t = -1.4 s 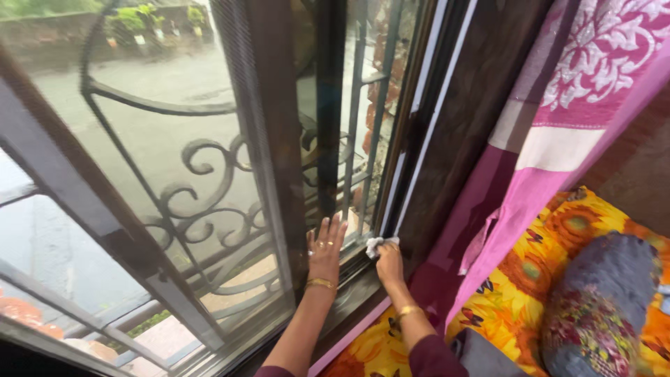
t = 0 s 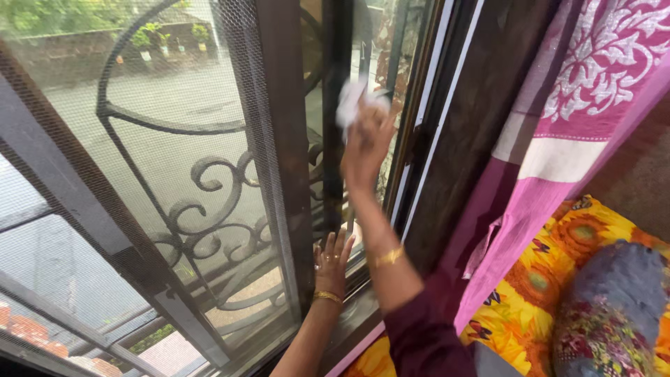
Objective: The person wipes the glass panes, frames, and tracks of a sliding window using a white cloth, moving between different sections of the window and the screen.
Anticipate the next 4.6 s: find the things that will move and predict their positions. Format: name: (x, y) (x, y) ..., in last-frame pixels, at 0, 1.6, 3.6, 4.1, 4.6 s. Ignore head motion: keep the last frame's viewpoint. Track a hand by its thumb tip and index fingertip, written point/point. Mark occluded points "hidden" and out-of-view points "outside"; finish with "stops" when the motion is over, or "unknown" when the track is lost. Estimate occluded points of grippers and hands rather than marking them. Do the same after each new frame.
white cloth: (354, 102) (382, 57) hidden hidden hidden
left hand: (333, 265)/(350, 238) (345, 237)/(359, 201) (345, 205)/(352, 171) (351, 207)/(352, 170) (355, 216)/(358, 173)
right hand: (356, 125)/(361, 107) (385, 49)/(392, 46) outside outside (367, 91)/(376, 87)

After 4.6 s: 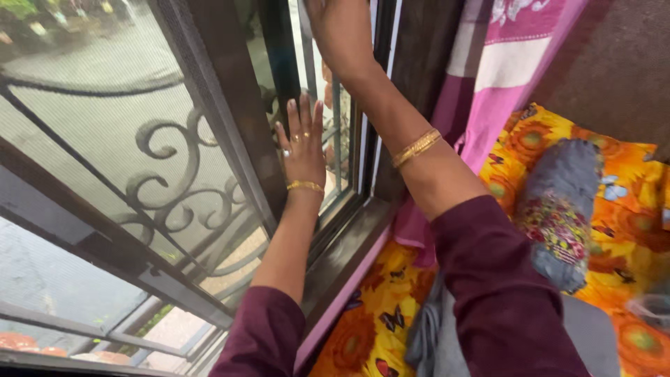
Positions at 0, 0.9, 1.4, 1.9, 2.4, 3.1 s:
white cloth: hidden (331, 11) outside (314, 64) (297, 157) (281, 127)
left hand: (323, 148)/(317, 101) (317, 153)/(321, 117) (317, 146)/(317, 108) (322, 183)/(321, 149) (329, 231)/(321, 208) (335, 238)/(320, 218)
right hand: (307, 1)/outside (332, 17)/(341, 8) outside (323, 74)/(328, 62) (311, 160)/(303, 152) (297, 141)/(291, 130)

